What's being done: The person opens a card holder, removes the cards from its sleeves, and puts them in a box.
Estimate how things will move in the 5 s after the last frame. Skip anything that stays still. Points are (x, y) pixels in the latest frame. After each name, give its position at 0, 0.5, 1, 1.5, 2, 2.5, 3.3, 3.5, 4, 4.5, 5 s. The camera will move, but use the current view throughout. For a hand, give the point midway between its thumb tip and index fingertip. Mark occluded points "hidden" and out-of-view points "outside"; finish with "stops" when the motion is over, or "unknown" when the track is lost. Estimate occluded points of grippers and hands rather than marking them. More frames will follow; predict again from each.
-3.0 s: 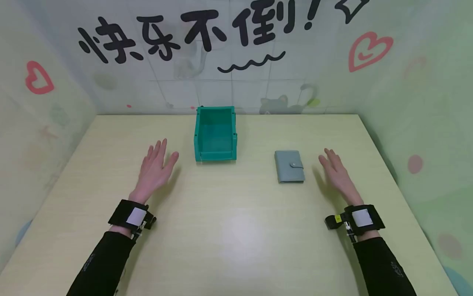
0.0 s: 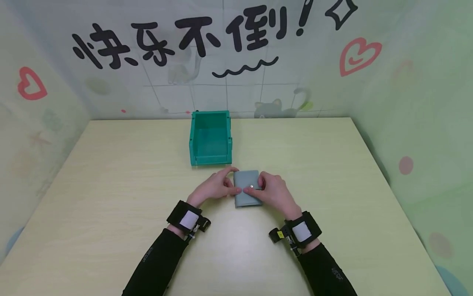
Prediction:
gray-blue card holder: (248, 188) (248, 189) (249, 190) (248, 190) (249, 190) (249, 190) (249, 190) (248, 190) (247, 191) (241, 191) (236, 192)
left hand: (237, 179) (237, 180) (237, 180) (237, 180) (237, 180) (237, 181) (247, 176) (249, 175) (243, 171) (223, 172) (214, 177)
right hand: (250, 188) (251, 189) (249, 190) (250, 187) (258, 185) (268, 184) (259, 187) (258, 187) (255, 187) (254, 181) (249, 182)

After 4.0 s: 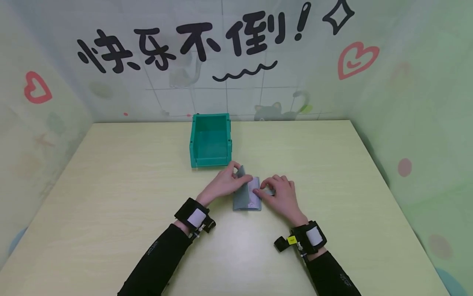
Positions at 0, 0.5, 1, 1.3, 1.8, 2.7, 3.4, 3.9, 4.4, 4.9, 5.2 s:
gray-blue card holder: (247, 192) (241, 193) (235, 194) stops
pink floral card: (253, 192) (253, 192) (253, 192) (253, 192) (253, 192) (243, 192) (243, 192) (242, 192) (239, 192) (235, 192) (228, 192)
left hand: (243, 173) (223, 174) (214, 179) (211, 180) (214, 185) (231, 186) (231, 186) (231, 187) (228, 186) (226, 188) (219, 184)
right hand: (255, 189) (253, 183) (249, 184) stops

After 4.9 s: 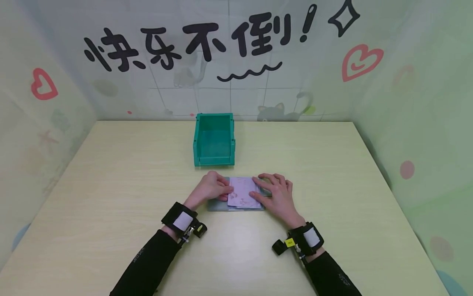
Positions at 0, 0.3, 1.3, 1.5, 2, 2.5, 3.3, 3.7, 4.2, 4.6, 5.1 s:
pink floral card: (239, 192) (231, 191) (214, 152) (217, 148) (221, 142) (222, 146) stops
left hand: (229, 187) (223, 184) (206, 146) (211, 143) (216, 140) (220, 151) (224, 157) (225, 153) (233, 191) (233, 194) (233, 184)

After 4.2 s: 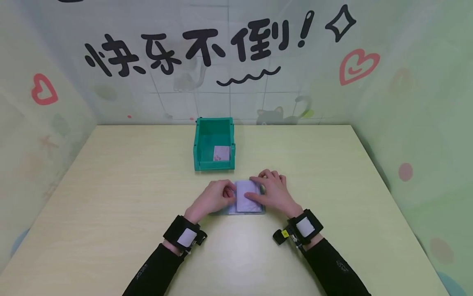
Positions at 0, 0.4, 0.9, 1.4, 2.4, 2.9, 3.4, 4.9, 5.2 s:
pink floral card: hidden hidden (247, 198) (247, 198) (247, 196) (245, 195) (245, 195) (239, 196) (233, 195)
left hand: (233, 194) (233, 197) (233, 188) (222, 189) (234, 186) (234, 187) (232, 187) (228, 189) (223, 187)

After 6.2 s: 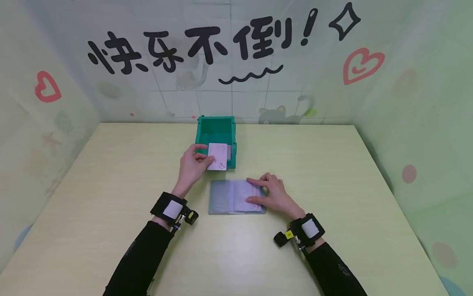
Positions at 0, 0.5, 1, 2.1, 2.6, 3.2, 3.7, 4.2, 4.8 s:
pink floral card: (217, 156) (222, 145) (223, 150) stops
left hand: (210, 153) (216, 143) (218, 151) (219, 159) (228, 175) (228, 188) (227, 185) (222, 185) (219, 187)
right hand: (244, 188) (244, 189) (244, 189) (245, 187) (245, 187) (246, 182) (236, 184) (237, 187) (249, 185)

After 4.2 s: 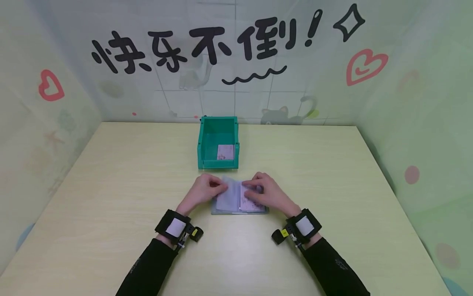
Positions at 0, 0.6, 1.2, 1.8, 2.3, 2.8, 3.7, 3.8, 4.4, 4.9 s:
pink floral card: (251, 197) (251, 197) (251, 197) (249, 194) (249, 195) (244, 194) (221, 186) (220, 180) (221, 155) (223, 147)
left hand: (225, 186) (222, 187) (235, 183) (237, 185) (235, 186) (234, 187) (216, 177) (215, 172) (213, 149) (217, 142)
right hand: (240, 188) (252, 186) stops

